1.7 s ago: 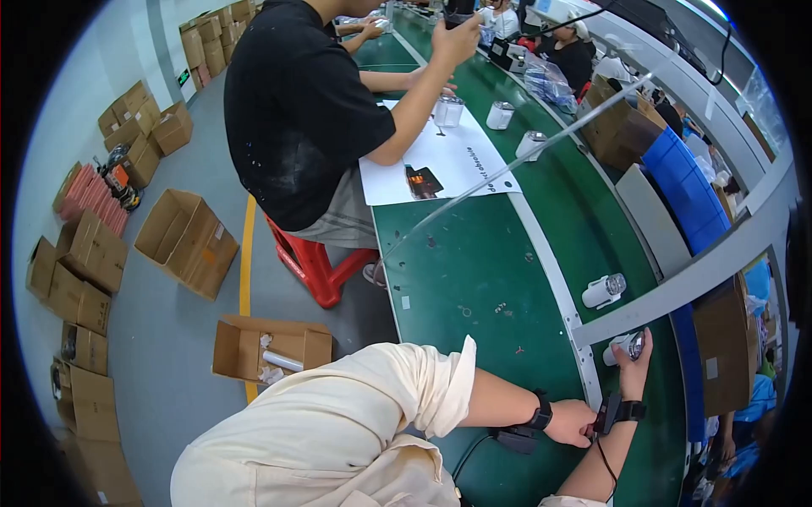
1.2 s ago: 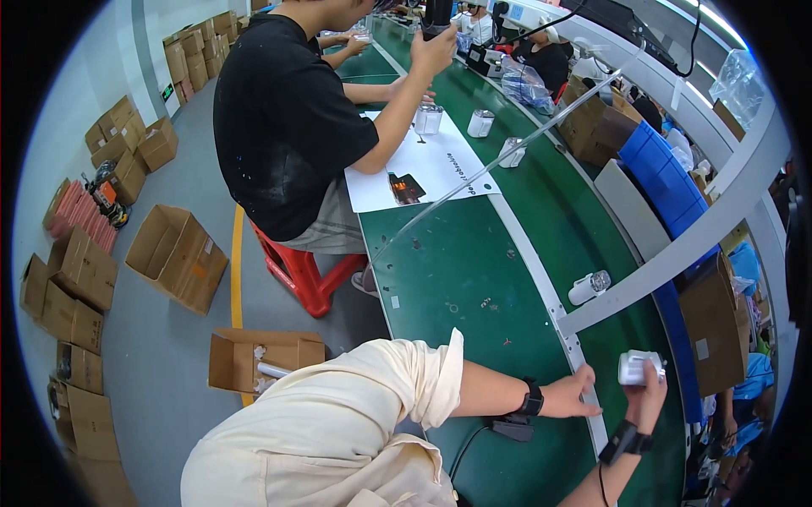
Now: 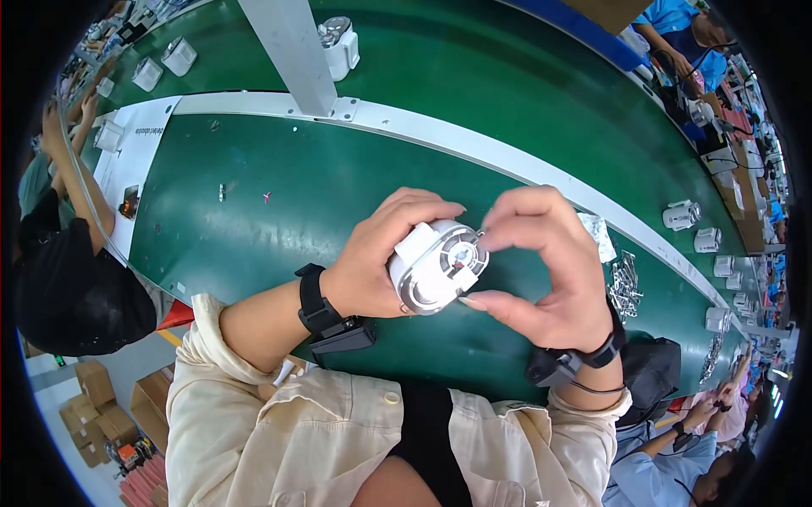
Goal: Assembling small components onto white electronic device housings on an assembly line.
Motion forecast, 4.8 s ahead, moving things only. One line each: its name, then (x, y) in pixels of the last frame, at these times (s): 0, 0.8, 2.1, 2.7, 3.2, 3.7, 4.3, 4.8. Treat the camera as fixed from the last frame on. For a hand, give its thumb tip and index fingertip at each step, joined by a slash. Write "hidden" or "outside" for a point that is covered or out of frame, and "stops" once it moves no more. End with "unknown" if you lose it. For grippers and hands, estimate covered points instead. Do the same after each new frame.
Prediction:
white device housing with chrome top: (438, 266) (443, 265) (433, 253) (438, 256) (436, 255) (436, 257) (429, 240) (439, 268)
left hand: (451, 295)/(462, 212) (458, 278)/(458, 206) (455, 268)/(442, 197) (457, 287)/(451, 206) (451, 264)/(442, 200) (451, 262)/(441, 200) (450, 266)/(433, 196) (454, 279)/(445, 211)
right hand: (481, 300)/(484, 238) (479, 257)/(488, 245) (478, 249)/(483, 216) (485, 252)/(488, 225) (479, 265)/(476, 235) (482, 261)/(479, 233) (469, 257)/(470, 210) (462, 248)/(432, 207)

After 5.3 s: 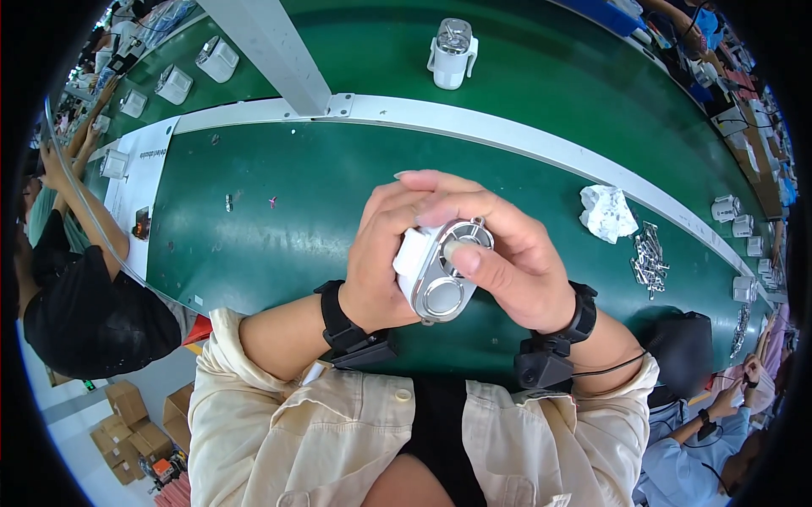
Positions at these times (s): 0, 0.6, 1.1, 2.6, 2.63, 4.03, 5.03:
white device housing with chrome top: (441, 269) (426, 278) (442, 282) (443, 278) (444, 279) (644, 137) (644, 137)
white device housing with chrome top: (452, 53) (452, 53) (452, 53) (452, 53) (452, 53) (439, 276) (445, 268)
left hand: (464, 268)/(435, 205) (465, 315)/(453, 217) (474, 312)/(466, 227) (462, 318)/(447, 228) (461, 319)/(444, 229) (448, 332)/(483, 206) (468, 284)/(448, 208)
right hand: (468, 249)/(422, 219) (476, 283)/(458, 240) (489, 284)/(485, 252) (452, 273)/(411, 231) (451, 270)/(411, 229) (487, 321)/(450, 204) (486, 262)/(490, 246)

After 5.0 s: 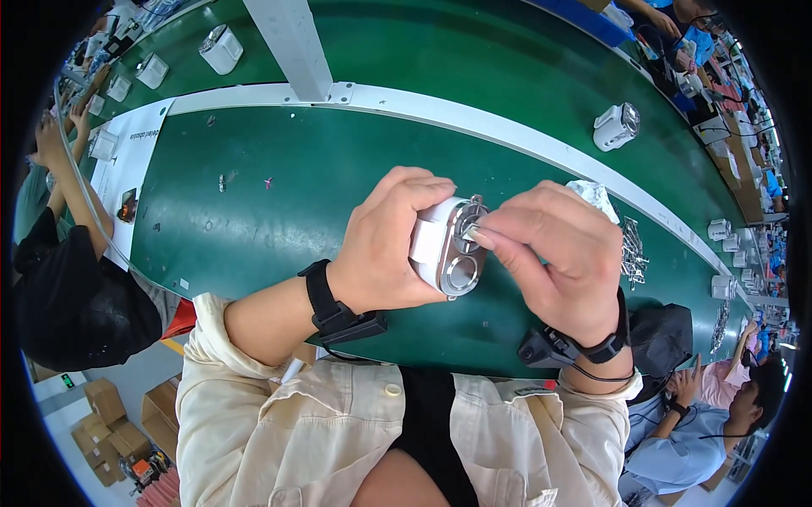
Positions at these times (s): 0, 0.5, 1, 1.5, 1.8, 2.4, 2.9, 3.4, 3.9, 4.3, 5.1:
white device housing with chrome top: (448, 246) (450, 234) (447, 228) (454, 250) (453, 256) (449, 260) (448, 251) (448, 237) (552, 80) (561, 80) (561, 80)
white device housing with chrome top: (355, 24) (355, 24) (355, 24) (355, 24) (355, 24) (355, 24) (355, 24) (355, 24) (355, 24) (355, 25) (435, 219)
left hand: (462, 267)/(450, 191) (459, 251)/(443, 182) (457, 251)/(438, 182) (456, 279)/(441, 199) (456, 279)/(441, 203) (456, 296)/(447, 216) (458, 285)/(449, 207) (467, 278)/(452, 195) (476, 233)/(425, 130) (452, 204)/(400, 128) (455, 233)/(427, 155)
right hand: (486, 241)/(492, 224) (487, 236)/(490, 209) (481, 243)/(476, 208) (460, 228)/(420, 180) (463, 231)/(413, 184) (461, 238)/(413, 190) (462, 218)/(416, 185) (468, 199)/(421, 178) (569, 56)/(566, 59) (376, 34)/outside (488, 249)/(509, 188)

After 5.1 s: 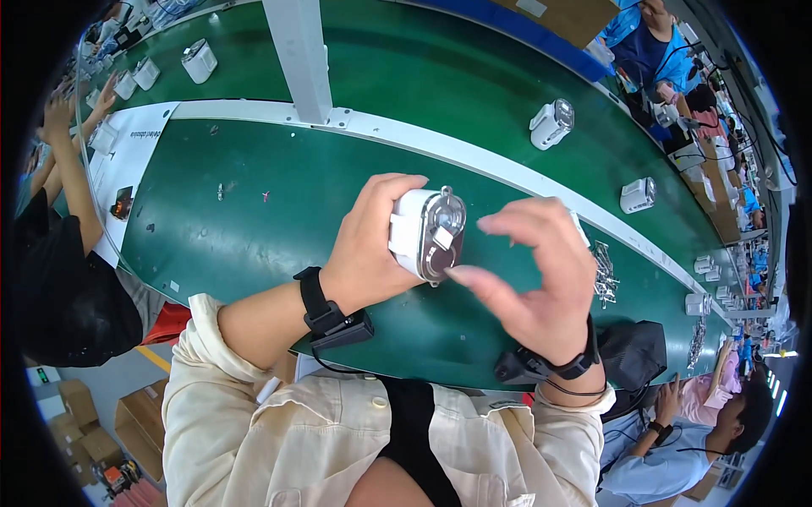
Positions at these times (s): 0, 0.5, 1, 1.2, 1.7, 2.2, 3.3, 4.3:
white device housing with chrome top: (428, 234) (436, 256) (435, 258) (433, 254) (425, 243) (434, 251) (429, 239) (423, 235)
left hand: (440, 253)/(419, 180) (453, 275)/(439, 201) (452, 276)/(438, 204) (451, 275)/(436, 205) (442, 259)/(421, 193) (444, 264)/(428, 204) (449, 257)/(429, 191) (445, 257)/(428, 194)
right hand: (473, 263)/(493, 209) (470, 246)/(469, 231) (471, 245)/(468, 237) (468, 243)/(467, 232) (460, 249)/(459, 218) (455, 223)/(415, 206) (462, 212)/(434, 188) (460, 240)/(456, 213)

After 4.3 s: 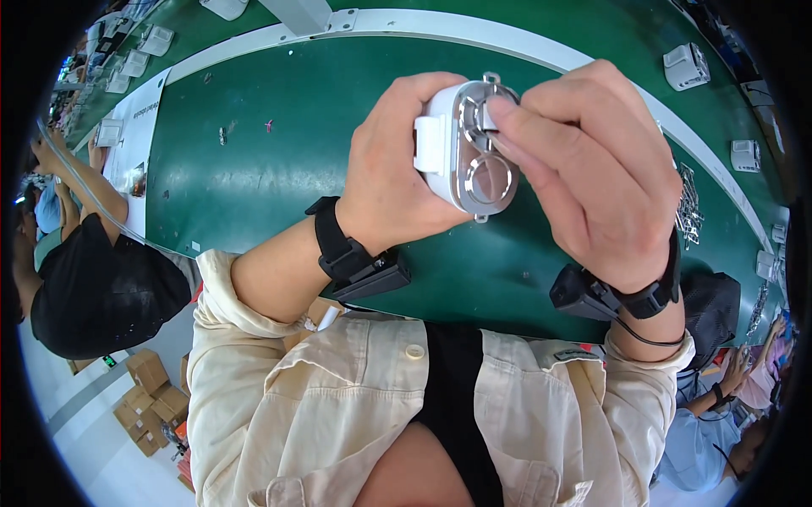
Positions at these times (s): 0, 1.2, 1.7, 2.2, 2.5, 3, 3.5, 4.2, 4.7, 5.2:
white device housing with chrome top: (467, 148) (488, 156) (477, 176) (478, 183) (473, 163) outside outside stops
white device housing with chrome top: outside outside outside outside outside outside outside (458, 149) (466, 176) (464, 179)
left hand: (502, 178)/(469, 92) (508, 188)/(481, 97) (509, 194)/(483, 104) (511, 195)/(487, 109) (510, 181)/(481, 93) (505, 154)/(441, 55) (493, 137)/(437, 56) (498, 222)/(467, 60) (497, 226)/(459, 99) (496, 244)/(461, 109)
right hand: (520, 157)/(509, 116) (522, 128)/(517, 70) (519, 140)/(456, 94) (520, 131)/(463, 105) (506, 102)/(454, 83) outside outside (535, 222)/(518, 107) (516, 161)/(518, 139) (493, 149)/(488, 109)

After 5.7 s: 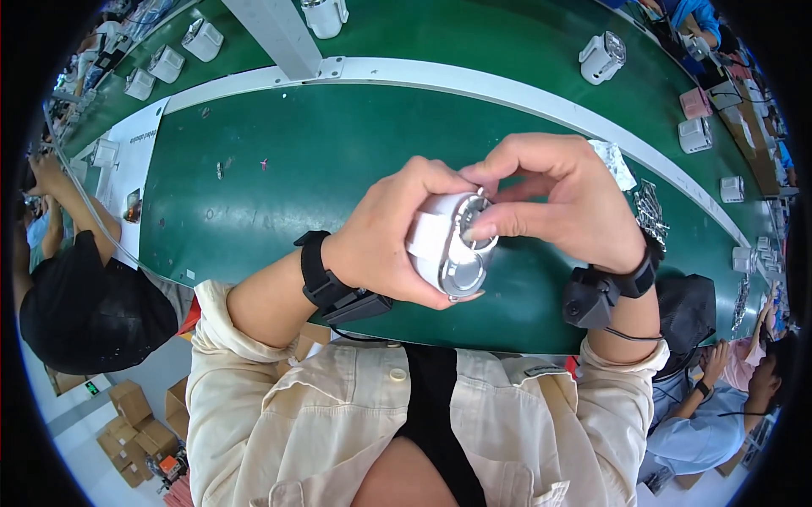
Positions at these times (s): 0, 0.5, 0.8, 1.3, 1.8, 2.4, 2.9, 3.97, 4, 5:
white device housing with chrome top: (450, 243) (442, 243) (453, 251) (434, 250) (436, 242) (433, 245) (438, 249) (542, 39) stops
white device housing with chrome top: (324, 13) (324, 13) (324, 13) (324, 13) (324, 13) (324, 13) (324, 13) (324, 13) outside (428, 219)
left hand: (468, 291)/(468, 188) (464, 286)/(447, 184) (462, 292)/(462, 200) (463, 296)/(435, 191) (460, 304)/(427, 190) (459, 305)/(430, 190) (468, 291)/(438, 187) (471, 190)/(405, 110) (467, 187)/(400, 107) (467, 238)/(425, 133)
right hand: (479, 221)/(462, 184) (458, 221)/(427, 169) (463, 244)/(420, 177) (454, 237)/(402, 168) (463, 189)/(406, 152) (452, 209)/(405, 161) (453, 228)/(404, 167) (425, 2)/outside (426, 4)/outside (476, 221)/(482, 200)

